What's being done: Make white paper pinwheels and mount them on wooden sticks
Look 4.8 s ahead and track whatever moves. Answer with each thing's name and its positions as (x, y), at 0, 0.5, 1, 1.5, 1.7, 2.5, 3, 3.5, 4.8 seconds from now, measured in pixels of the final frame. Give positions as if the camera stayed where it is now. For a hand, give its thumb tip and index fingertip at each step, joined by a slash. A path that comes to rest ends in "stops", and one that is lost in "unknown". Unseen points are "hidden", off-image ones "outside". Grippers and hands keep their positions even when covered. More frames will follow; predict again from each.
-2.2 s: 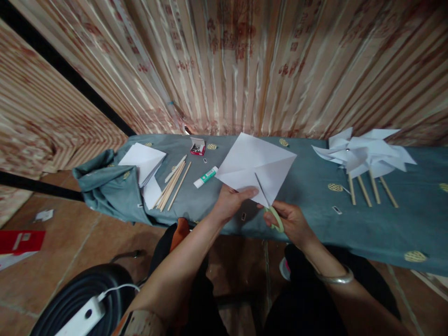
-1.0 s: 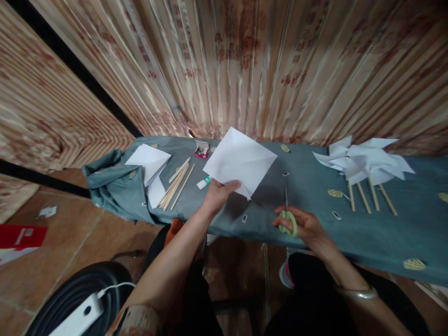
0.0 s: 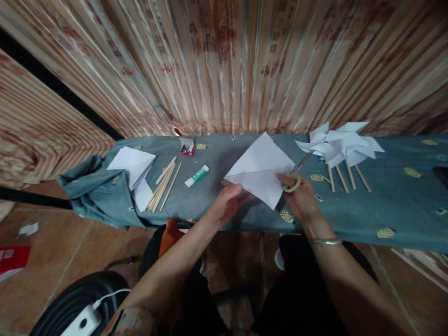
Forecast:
white square paper sheet: (262, 171) (235, 161) (231, 156) (233, 157) (233, 159) (233, 158) (234, 158) (235, 159) (240, 164)
green-handled scissors: (294, 175) (275, 185) (256, 209) (255, 207) (255, 207) stops
left hand: (244, 184)/(248, 181) (222, 166)/(225, 165) (219, 162)/(222, 159) (221, 163)/(223, 160) (221, 163)/(223, 160) (220, 164)/(221, 159) (220, 165)/(222, 159) (221, 165)/(224, 161) (227, 169)/(230, 164)
right hand: (276, 175)/(281, 174) (266, 186)/(264, 192) (247, 221)/(247, 218) (247, 219)/(246, 216) (246, 217)/(246, 216) (245, 217)/(246, 216) (245, 217)/(246, 214) (244, 216)/(246, 213) (244, 213)/(245, 211)

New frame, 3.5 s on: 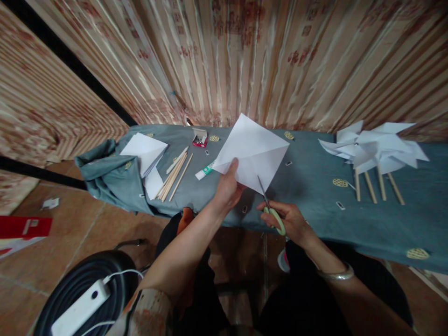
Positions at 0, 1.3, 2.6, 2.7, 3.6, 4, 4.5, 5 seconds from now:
white square paper sheet: (251, 154) (257, 160) (258, 161) (259, 161) (258, 162) (248, 156) (259, 183) (276, 177)
green-handled scissors: (268, 205) (269, 204) (270, 203) (270, 203) (270, 203) (270, 207) (325, 189) (313, 187)
left hand: (236, 160)/(239, 155) (242, 165)/(246, 159) (244, 166)/(247, 162) (245, 166)/(248, 162) (244, 167)/(248, 163) (235, 161)/(239, 156) (246, 177)/(246, 175) (245, 170)/(262, 176)
right hand: (257, 216)/(258, 212) (257, 212)/(257, 210) (257, 210)/(257, 208) (258, 210)/(258, 209) (257, 210)/(262, 213) (262, 219)/(262, 218) (306, 193)/(306, 188) (292, 187)/(296, 184)

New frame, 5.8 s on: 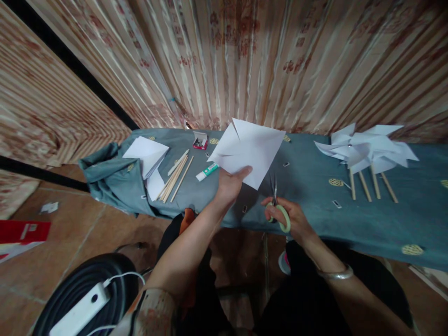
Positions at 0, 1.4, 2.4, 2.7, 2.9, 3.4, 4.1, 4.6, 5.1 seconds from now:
white square paper sheet: (248, 152) (260, 155) (256, 154) (253, 155) (258, 156) (259, 156) (264, 161) stops
left hand: (253, 166)/(240, 152) (262, 170)/(253, 161) (258, 165)/(252, 161) (254, 166)/(249, 159) (256, 169)/(251, 161) (258, 170)/(254, 165) (262, 176)/(257, 173) (264, 178)/(259, 177) (265, 179)/(260, 178)
right hand: (264, 207)/(262, 206) (259, 214)/(258, 215) (259, 214)/(260, 213) (259, 214)/(260, 214) (259, 212)/(260, 214) (259, 212)/(260, 212) stops

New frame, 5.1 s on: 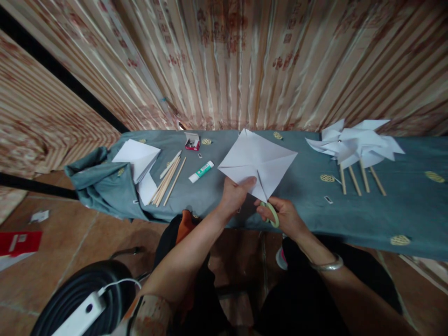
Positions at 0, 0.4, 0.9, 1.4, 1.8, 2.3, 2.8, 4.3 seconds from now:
white square paper sheet: (256, 163) (257, 164) (256, 163) (236, 153) (248, 173) (256, 162) (248, 160) (243, 158)
green-handled scissors: (267, 202) (267, 202) (268, 202) (272, 205) (299, 181) (296, 174) (275, 183) (262, 205)
left hand: (257, 179)/(252, 178) (257, 180)/(251, 180) (257, 179)/(252, 177) (239, 168)/(232, 166) (241, 187)/(236, 180) (232, 167)/(245, 168) (243, 164)/(242, 165) (238, 161)/(237, 162)
right hand: (254, 209)/(255, 208) (253, 208)/(256, 210) (253, 206)/(257, 211) (268, 219)/(264, 218) (288, 182)/(284, 180) (278, 177)/(282, 175) (258, 185)/(261, 181) (253, 212)/(252, 217)

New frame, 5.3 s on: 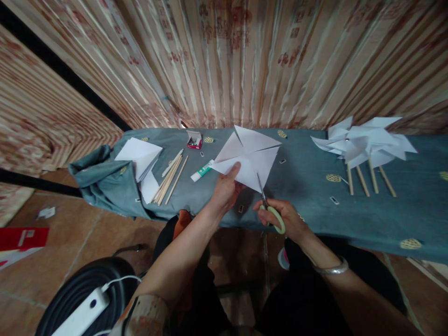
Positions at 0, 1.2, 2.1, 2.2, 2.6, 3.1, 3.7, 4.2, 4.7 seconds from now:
white square paper sheet: (249, 156) (253, 162) (255, 162) (255, 162) (257, 164) (256, 165) (231, 147) (257, 182) (258, 186)
green-handled scissors: (266, 204) (268, 202) (268, 201) (268, 201) (268, 201) (269, 201) (300, 192) (316, 183) (310, 186)
left hand: (242, 162)/(241, 162) (249, 167)/(248, 170) (253, 169)/(250, 172) (253, 169)/(250, 173) (252, 171)/(250, 175) (253, 171)/(251, 174) (233, 165)/(237, 161) (237, 198)/(246, 182) (252, 206)/(254, 205)
right hand: (254, 212)/(256, 215) (254, 212)/(256, 211) (254, 208)/(257, 213) (253, 209)/(259, 214) (255, 207)/(259, 215) (254, 207)/(262, 215) (294, 200)/(300, 188) (307, 192)/(322, 182) (308, 192)/(318, 188)

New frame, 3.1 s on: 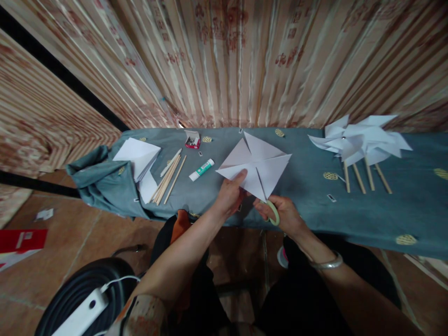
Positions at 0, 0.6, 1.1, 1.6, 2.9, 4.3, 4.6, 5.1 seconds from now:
white square paper sheet: (254, 163) (229, 146) (255, 181) (256, 185) stops
green-handled scissors: (266, 199) (298, 190) (313, 182) (308, 185) (297, 183) stops
green and white glue stick: (203, 169) (203, 169) (203, 169) (203, 169) (198, 170) (278, 170) (267, 172) (264, 174)
white glue stick cap: (193, 176) (193, 176) (193, 176) (193, 176) (193, 176) (211, 181) stops
left hand: (251, 169)/(249, 173) (231, 164)/(235, 160) (236, 197)/(244, 181) (250, 205)/(252, 204) (197, 179)/(196, 172) (258, 206)/(260, 191) (260, 209)/(262, 192) (261, 209)/(262, 193)
right hand: (252, 205)/(260, 213) (292, 198)/(298, 186) (305, 190)/(319, 180) (306, 190)/(315, 186) (265, 181)/(263, 174) (277, 168)/(280, 170) (263, 175)/(268, 174) (261, 177)/(266, 176)

